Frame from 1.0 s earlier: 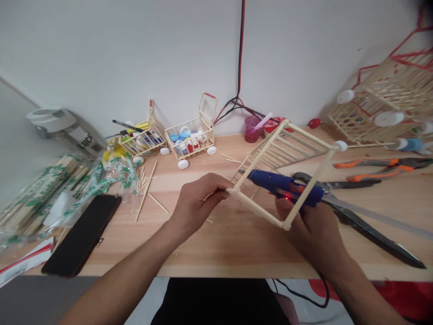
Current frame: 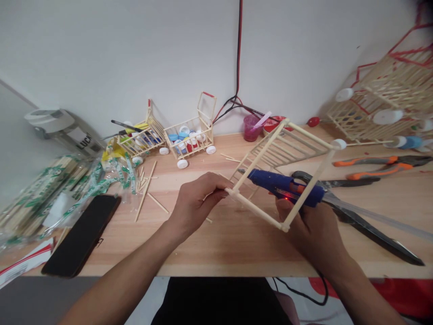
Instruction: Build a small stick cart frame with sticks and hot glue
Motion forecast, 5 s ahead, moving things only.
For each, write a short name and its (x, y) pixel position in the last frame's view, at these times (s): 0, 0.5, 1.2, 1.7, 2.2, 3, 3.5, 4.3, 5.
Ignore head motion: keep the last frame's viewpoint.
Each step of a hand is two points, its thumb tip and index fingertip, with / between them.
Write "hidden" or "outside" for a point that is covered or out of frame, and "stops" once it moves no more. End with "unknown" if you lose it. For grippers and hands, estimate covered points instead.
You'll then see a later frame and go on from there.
blue hot glue gun: (288, 188) (284, 192) (281, 193) (281, 194) (283, 193) (282, 193) (282, 193) (289, 190) (291, 189)
right hand: (277, 198)/(282, 213) (275, 202)/(277, 211) (273, 203)/(270, 205) (271, 204)/(266, 203) (276, 201)/(272, 208) (272, 203)/(270, 204) (274, 203)/(270, 204) (282, 200)/(282, 209) (279, 199)/(281, 213)

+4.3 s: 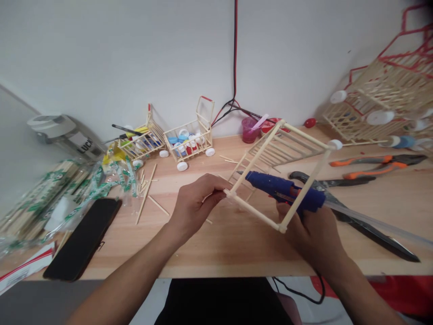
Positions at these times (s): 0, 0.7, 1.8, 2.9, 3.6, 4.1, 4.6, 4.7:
wooden stick cart frame: (277, 172) (280, 176) (281, 177) (285, 179) (285, 179) (277, 170) (277, 173) (280, 174)
blue hot glue gun: (287, 190) (288, 190) (294, 186) (302, 185) (302, 185) (310, 182) (304, 181) (305, 180)
right hand: (280, 200)/(280, 209) (277, 199)/(279, 213) (280, 197)/(287, 213) (287, 193)/(290, 216) (287, 193)/(290, 216) (300, 190)/(290, 215) (295, 189)/(289, 214) (293, 191)/(291, 216)

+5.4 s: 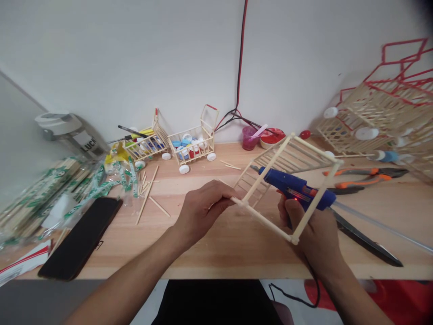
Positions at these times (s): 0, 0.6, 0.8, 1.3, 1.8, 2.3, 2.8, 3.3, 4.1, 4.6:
wooden stick cart frame: (286, 183) (285, 183) (285, 184) (284, 182) (285, 181) (284, 181) (283, 180) (270, 166) (266, 166) (266, 165)
blue hot glue gun: (300, 190) (298, 190) (298, 191) (301, 191) (293, 193) (290, 197) (287, 198) (309, 197) (295, 198) (294, 198)
left hand: (234, 199)/(240, 202) (235, 198)/(240, 202) (234, 198)/(240, 202) (233, 198)/(239, 201) (233, 198)/(238, 201) (233, 198)/(238, 201) (231, 197)/(237, 199) (217, 189)/(228, 189) (215, 187)/(224, 185) (215, 187)/(223, 185)
right hand: (287, 198)/(287, 222) (286, 200)/(288, 222) (285, 199)/(288, 223) (287, 201)/(287, 224) (282, 202)/(284, 219) (279, 206)/(283, 223) (278, 208)/(284, 223) (297, 203)/(292, 223) (283, 209)/(291, 230) (282, 208)/(291, 230)

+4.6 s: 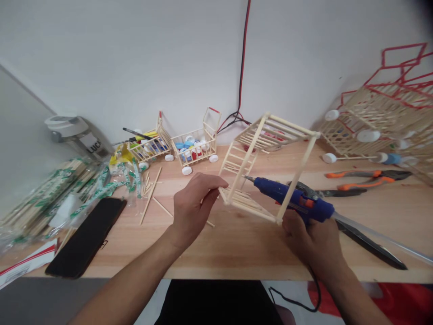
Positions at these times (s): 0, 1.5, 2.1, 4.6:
wooden stick cart frame: (267, 167) (283, 181) (285, 184) (211, 149)
left hand: (217, 188)/(226, 186) (230, 198)/(240, 198) (232, 199)/(243, 199) (206, 179)/(198, 177)
right hand: (283, 209)/(293, 231) (281, 211)/(277, 222) (280, 209)/(280, 221) (352, 179)/(341, 169)

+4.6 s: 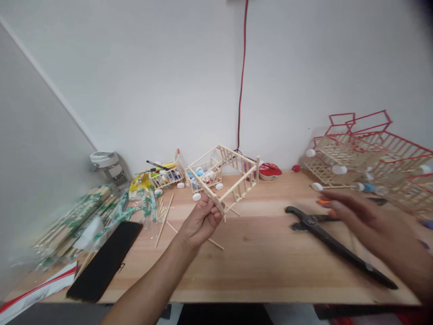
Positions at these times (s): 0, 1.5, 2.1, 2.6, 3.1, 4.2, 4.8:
wooden stick cart frame: (223, 179) (253, 187) (257, 185) (259, 189) hidden (248, 211) (247, 212)
short wooden stick: hidden hidden hidden hidden (221, 194) (250, 199) (242, 201)
left hand: (220, 201)/(213, 200) (230, 203)/(230, 219) (211, 194)/(212, 201) (224, 217)/(224, 223) (216, 197)/(218, 196) (245, 201)/(247, 204) (231, 193)/(235, 196)
right hand: (331, 203)/(325, 196) (273, 186)/(276, 197) (277, 183)/(281, 194) (280, 186)/(286, 197) unknown

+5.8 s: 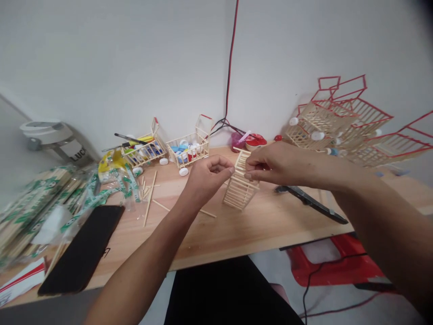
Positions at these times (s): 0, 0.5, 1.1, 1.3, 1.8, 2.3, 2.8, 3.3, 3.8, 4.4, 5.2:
right hand: (250, 174)/(264, 177) (249, 174)/(262, 177) (247, 175)/(261, 177) (247, 174)/(261, 177) (246, 173)/(262, 177) (244, 173)/(260, 178) (257, 181)/(260, 195) (249, 186)/(261, 193) (250, 182)/(258, 188) (251, 181)/(256, 188) (249, 180)/(254, 187)

